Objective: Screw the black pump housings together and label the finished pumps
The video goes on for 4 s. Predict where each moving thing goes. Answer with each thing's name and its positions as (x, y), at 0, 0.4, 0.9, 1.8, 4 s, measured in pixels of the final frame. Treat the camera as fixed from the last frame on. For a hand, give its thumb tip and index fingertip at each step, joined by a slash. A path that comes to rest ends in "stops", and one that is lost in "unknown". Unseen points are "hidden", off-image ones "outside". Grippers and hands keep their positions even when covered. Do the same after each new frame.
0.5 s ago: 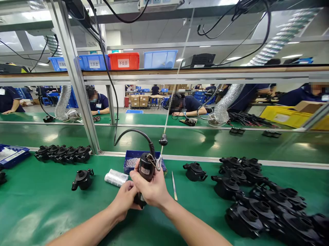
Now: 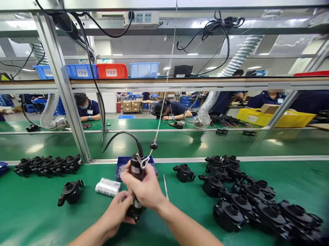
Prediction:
black electric screwdriver: (137, 179) (144, 171) (139, 171) (138, 172) (174, 170)
black pump housing: (134, 213) (143, 220) (141, 220) (141, 217) (135, 212)
left hand: (139, 194)/(136, 199) (145, 206)/(138, 208) (146, 207)/(138, 207) (145, 208)/(138, 207) (128, 185)/(135, 199)
right hand: (122, 173)/(128, 169) (131, 163)/(135, 162) (125, 166)/(131, 164) (125, 168)/(130, 169) (163, 166)/(168, 169)

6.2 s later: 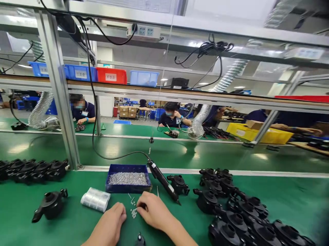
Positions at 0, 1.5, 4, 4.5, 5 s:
black pump housing: (140, 241) hidden hidden hidden (125, 215)

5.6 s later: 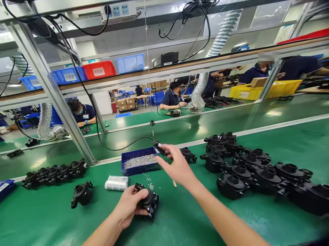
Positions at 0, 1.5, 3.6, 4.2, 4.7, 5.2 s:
black electric screwdriver: (164, 152) (143, 164) (139, 173) (125, 173) (138, 165) (156, 150)
black pump housing: (147, 202) (150, 204) hidden hidden (148, 200) (154, 216)
right hand: (159, 157)/(160, 149) (127, 157)/(133, 155) (119, 174)/(125, 170) (105, 193)/(123, 181) (120, 164)/(130, 156) (144, 143)/(148, 143)

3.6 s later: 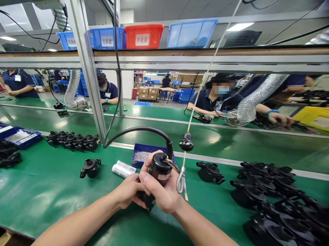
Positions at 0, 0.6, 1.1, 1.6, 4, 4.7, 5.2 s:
black electric screwdriver: (157, 174) (147, 169) (174, 171) (185, 155) hidden (190, 172) (190, 172)
black pump housing: hidden hidden (175, 215) outside hidden hidden hidden
roll of silver labels: (124, 170) (124, 170) (124, 170) (124, 170) (129, 172) (137, 171) (139, 172)
right hand: (140, 173)/(146, 169) (118, 184)/(137, 176) (144, 161)/(154, 153) (168, 141)/(173, 142) (127, 169)/(123, 160) (143, 159)/(140, 160) (142, 157)/(139, 158)

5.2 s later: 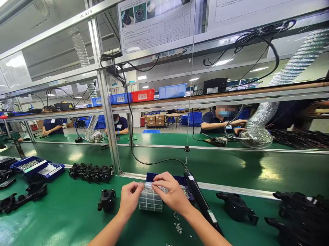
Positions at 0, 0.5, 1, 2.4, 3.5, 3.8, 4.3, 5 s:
roll of silver labels: (151, 198) (152, 201) (154, 206) (147, 200) (149, 207) (147, 214) (142, 218) (142, 218)
small silver label: hidden hidden hidden hidden hidden (164, 165) (220, 243) outside
small silver label: hidden hidden hidden hidden hidden (178, 151) (241, 230) outside
small silver label: hidden hidden (148, 168) (156, 160) (150, 164) (184, 148) (264, 238) outside
small silver label: hidden hidden hidden hidden hidden (147, 181) (187, 228) hidden
left hand: (144, 183)/(143, 193) (145, 186)/(146, 192) (149, 191)/(146, 199) (142, 182)/(141, 184) (143, 185)/(144, 185) (145, 200)/(152, 188) outside/(188, 232) outside/(186, 224)
right hand: (153, 186)/(150, 187) (155, 186)/(153, 187) (151, 188)/(148, 171) (157, 183)/(156, 163) (153, 186)/(153, 166) (167, 175)/(183, 151) outside outside

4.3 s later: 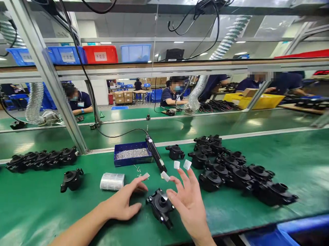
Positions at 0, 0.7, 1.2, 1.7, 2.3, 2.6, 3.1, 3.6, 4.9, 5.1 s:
black pump housing: (161, 206) (156, 204) (155, 204) (154, 204) (153, 204) (153, 204) (149, 207) (140, 191) stops
black pump housing: (210, 180) (210, 180) (210, 180) (210, 180) (210, 180) (210, 180) (210, 180) (200, 195) (174, 213) (174, 213)
small silver label: hidden (170, 208) (158, 213) (156, 211) (157, 211) (155, 211) (152, 219) hidden hidden hidden
small silver label: (165, 176) (170, 185) (162, 185) (161, 183) hidden hidden hidden hidden (183, 216) (183, 216)
small silver label: (177, 165) (183, 173) (174, 172) (173, 171) hidden hidden hidden hidden (195, 188) (196, 187)
small silver label: (187, 165) (189, 172) (175, 170) (174, 169) (181, 175) (183, 176) (190, 175) hidden (208, 186) (207, 186)
small silver label: (146, 176) hidden hidden hidden hidden hidden hidden hidden (174, 191) (175, 192)
left hand: (140, 210)/(146, 178) (150, 198)/(146, 173) (151, 200)/(147, 174) (150, 201)/(148, 174) (150, 201)/(148, 175) (150, 201)/(149, 175) (148, 212)/(148, 176) (153, 227)/(164, 213) (173, 215)/(177, 195) (173, 215)/(178, 195)
right hand: (173, 188)/(188, 169) (177, 200)/(189, 175) (161, 203)/(175, 174) (160, 201)/(175, 174) (162, 203)/(181, 180) (159, 204)/(182, 181) (171, 202)/(187, 179) (203, 180)/(225, 161) (190, 206)/(206, 189) (189, 207)/(205, 190)

